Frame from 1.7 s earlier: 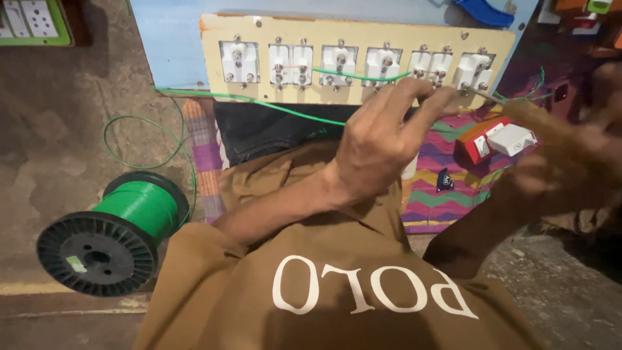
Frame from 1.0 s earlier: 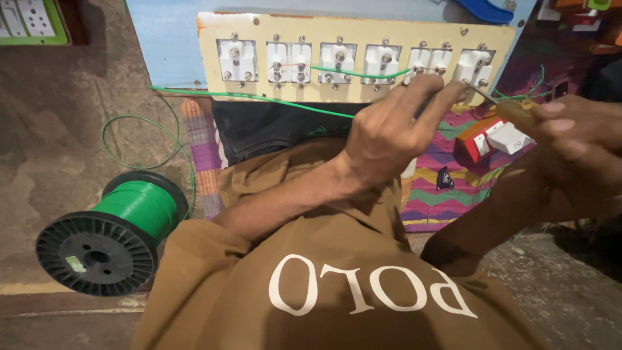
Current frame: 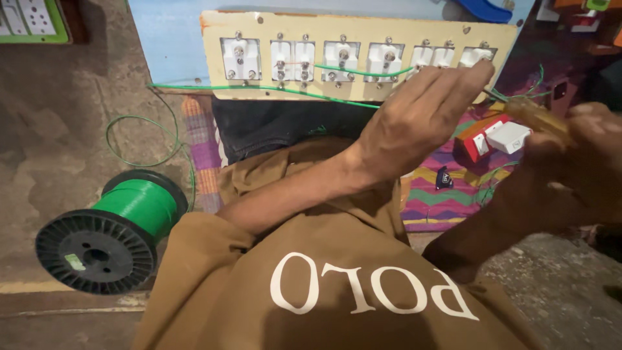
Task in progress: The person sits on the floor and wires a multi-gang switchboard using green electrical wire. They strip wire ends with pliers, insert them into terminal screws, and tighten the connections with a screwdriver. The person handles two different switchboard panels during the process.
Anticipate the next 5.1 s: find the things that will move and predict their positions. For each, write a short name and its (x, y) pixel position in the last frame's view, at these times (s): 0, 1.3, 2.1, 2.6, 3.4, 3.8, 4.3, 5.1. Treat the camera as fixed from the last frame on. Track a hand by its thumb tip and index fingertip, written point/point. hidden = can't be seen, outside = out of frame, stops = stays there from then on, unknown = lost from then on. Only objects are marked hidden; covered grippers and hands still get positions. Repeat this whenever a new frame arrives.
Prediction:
amber-handled screwdriver: (530, 114) (367, 7) stops
blue-handled wire stripper pliers: (476, 8) (531, 2) (522, 112) (424, 147) (391, 170) (508, 145) (490, 120) (578, 134)
long green wire: (292, 92) (288, 97) (270, 99) (272, 89) (267, 123) (278, 107) (289, 95) (274, 91)
short green wire piece: hidden hidden hidden (452, 86) (448, 87) (448, 87) (470, 87) hidden
left hand: (452, 95)/(485, 61) (444, 93)/(475, 60) (427, 98)/(431, 80) (423, 106)/(418, 98) (378, 178)/(365, 162) (428, 112)/(423, 88) (465, 94)/(477, 70) (455, 90)/(463, 75)
right hand: (538, 139)/(597, 122) (507, 1)/outside (518, 102)/(502, 108) (407, 150)/(404, 121) (376, 174)/(387, 151) (462, 146)/(495, 125) (465, 128)/(505, 87) (546, 143)/(554, 99)

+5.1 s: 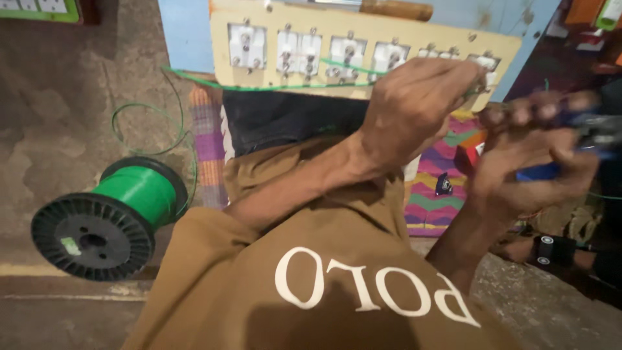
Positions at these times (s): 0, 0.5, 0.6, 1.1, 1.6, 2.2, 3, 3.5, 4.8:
amber-handled screwdriver: (379, 8) (379, 8) (379, 8) (435, 61) (490, 113) (475, 123) (512, 119) (495, 112) hidden
blue-handled wire stripper pliers: (578, 141) (512, 2) (508, 5) (487, 21) stops
long green wire: (287, 87) (289, 92) (284, 91) (276, 89) (276, 91) (276, 92) (274, 91) (273, 92) (272, 86)
left hand: (463, 95)/(473, 80) (446, 110)/(470, 74) (442, 113)/(461, 80) (451, 86)/(436, 78) (432, 88)/(436, 76) (433, 90)/(438, 73) (447, 98)/(441, 75) (448, 106)/(435, 84) (426, 99)/(417, 90)
right hand: (547, 149)/(556, 108) (469, 12)/outside (438, 11)/outside (571, 77)/(563, 66) (448, 92)/(461, 92) (450, 95)/(457, 94) (543, 126)/(583, 130) (530, 131)/(548, 120) (515, 121)/(558, 113)

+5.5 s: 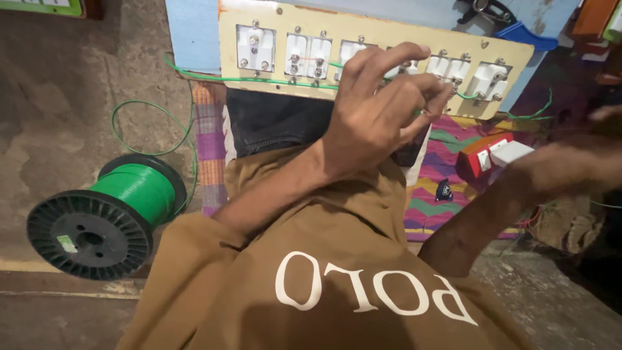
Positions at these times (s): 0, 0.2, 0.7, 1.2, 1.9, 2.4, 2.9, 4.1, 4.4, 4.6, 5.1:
amber-handled screwdriver: hidden (598, 127) (506, 111) (496, 106) (502, 119) (505, 125) (498, 123) (420, 3) (420, 14) (421, 21) (421, 21)
blue-handled wire stripper pliers: (505, 23) (505, 23) (505, 23) (505, 23) (505, 23) (505, 23) (505, 23) (505, 23) (528, 14) (543, 8) (416, 168)
long green wire: (272, 82) (274, 83) (273, 103) (278, 101) (279, 102) (281, 96) (286, 97) (281, 96) (283, 90) (276, 104) (228, 95)
left hand: (443, 90)/(425, 91) (463, 96)/(429, 89) (394, 128)/(423, 93) (405, 112)/(421, 79) (406, 106)/(425, 74) (423, 113)/(445, 91) (442, 102)/(437, 78) (437, 93)/(450, 62) (444, 103)/(455, 74) (432, 137)/(435, 106) (361, 100)/(358, 83)
right hand: outside outside (574, 171)/(541, 132) (572, 158)/(540, 130) (561, 175)/(584, 152) (588, 155)/(559, 129) (528, 180)/(535, 144) (484, 36)/(503, 10) (542, 7)/outside (519, 33)/outside (409, 179)/(399, 148)

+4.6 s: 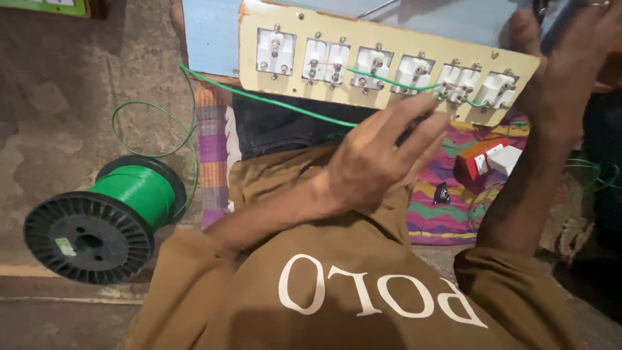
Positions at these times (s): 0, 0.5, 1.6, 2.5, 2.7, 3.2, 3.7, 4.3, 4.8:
amber-handled screwdriver: (384, 7) (384, 7) (384, 7) (384, 7) (384, 7) (384, 7) (384, 7) (562, 32) (453, 155)
blue-handled wire stripper pliers: (549, 15) (424, 170) (397, 161) (460, 160) (480, 147) (477, 153) (557, 41) (511, 23) (511, 23)
long green wire: (287, 106) (242, 97) (247, 100) (272, 98) (290, 102) (293, 96) (255, 98) (254, 91) (254, 92)
short green wire piece: hidden hidden (418, 101) (431, 108) (466, 107) (465, 108) (433, 106) (433, 106) (429, 100)
left hand: (440, 139)/(444, 109) (371, 102)/(369, 86) (377, 129)/(378, 114) (405, 118)/(408, 110) (434, 119)/(450, 107) (467, 144)/(452, 104) (414, 124)/(388, 114) (412, 97)/(400, 80) (413, 92)/(392, 77)
right hand: (523, 38)/outside (415, 180)/(405, 150) (379, 166)/(391, 139) (428, 155)/(461, 138) (455, 141)/(497, 121) (454, 153)/(472, 135) (512, 59)/(581, 11) (512, 50)/(527, 19) (413, 108)/(431, 108)

